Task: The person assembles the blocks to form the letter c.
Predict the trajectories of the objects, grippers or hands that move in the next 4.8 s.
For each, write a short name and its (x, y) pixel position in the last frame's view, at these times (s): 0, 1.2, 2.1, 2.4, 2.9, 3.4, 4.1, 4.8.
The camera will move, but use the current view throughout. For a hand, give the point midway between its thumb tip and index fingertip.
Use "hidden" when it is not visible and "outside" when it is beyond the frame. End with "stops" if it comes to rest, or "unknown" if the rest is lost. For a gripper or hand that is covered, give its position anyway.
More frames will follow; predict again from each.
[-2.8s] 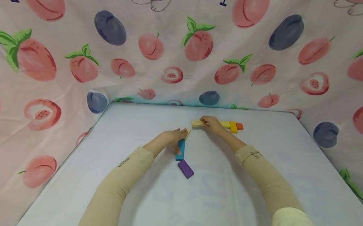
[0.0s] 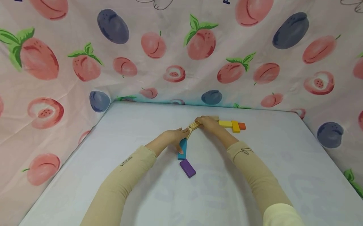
pale yellow block: (225, 124) (225, 124) (225, 124) (225, 124) (223, 124) (221, 124) (219, 125) (220, 142)
right hand: (198, 124) (202, 124) (223, 121) (225, 123) (225, 124) (225, 123) (221, 125) (219, 142)

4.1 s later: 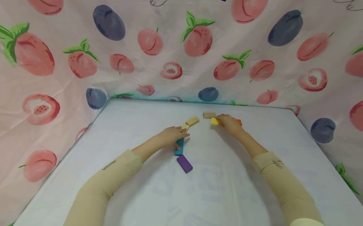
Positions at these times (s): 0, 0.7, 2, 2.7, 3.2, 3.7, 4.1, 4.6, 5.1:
pale yellow block: (216, 122) (215, 137) (201, 171) (199, 174) stops
left hand: (186, 142) (187, 153) (184, 171) stops
right hand: (217, 122) (215, 139) (201, 172) (199, 176) stops

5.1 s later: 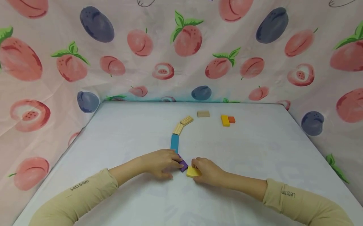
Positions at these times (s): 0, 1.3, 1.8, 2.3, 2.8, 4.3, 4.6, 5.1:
left hand: (179, 172) (179, 148) (180, 150) stops
right hand: (194, 174) (208, 143) (200, 161) (198, 175) (197, 174) (198, 171) (201, 155) (205, 136)

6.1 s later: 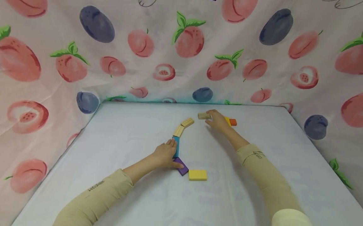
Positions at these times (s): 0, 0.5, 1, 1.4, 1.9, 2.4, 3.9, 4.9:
plain wooden block: (204, 116) (204, 116) (204, 116) (206, 114) (206, 114) (210, 121) (201, 117) (200, 120)
right hand: (207, 117) (204, 114) (206, 115) (209, 115) (211, 116) (215, 123) (206, 118) (205, 120)

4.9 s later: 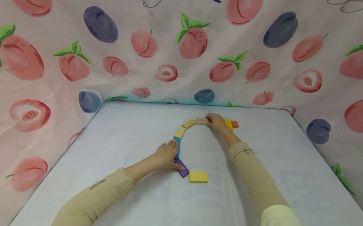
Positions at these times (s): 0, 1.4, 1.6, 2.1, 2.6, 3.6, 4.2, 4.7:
golden yellow block: (229, 124) (229, 124) (229, 124) (229, 124) (227, 126) (225, 125) (224, 140) (228, 145)
right hand: (206, 121) (216, 115) (222, 117) (230, 121) (229, 123) (228, 127) (226, 142) (229, 146)

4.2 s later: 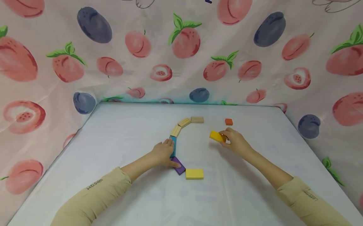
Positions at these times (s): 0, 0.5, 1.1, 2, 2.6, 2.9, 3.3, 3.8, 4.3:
golden yellow block: (217, 136) (221, 141) (218, 151) (214, 164) (213, 168) stops
right hand: (220, 140) (223, 143) (222, 152) (218, 163) (217, 166) (215, 168) (214, 169) stops

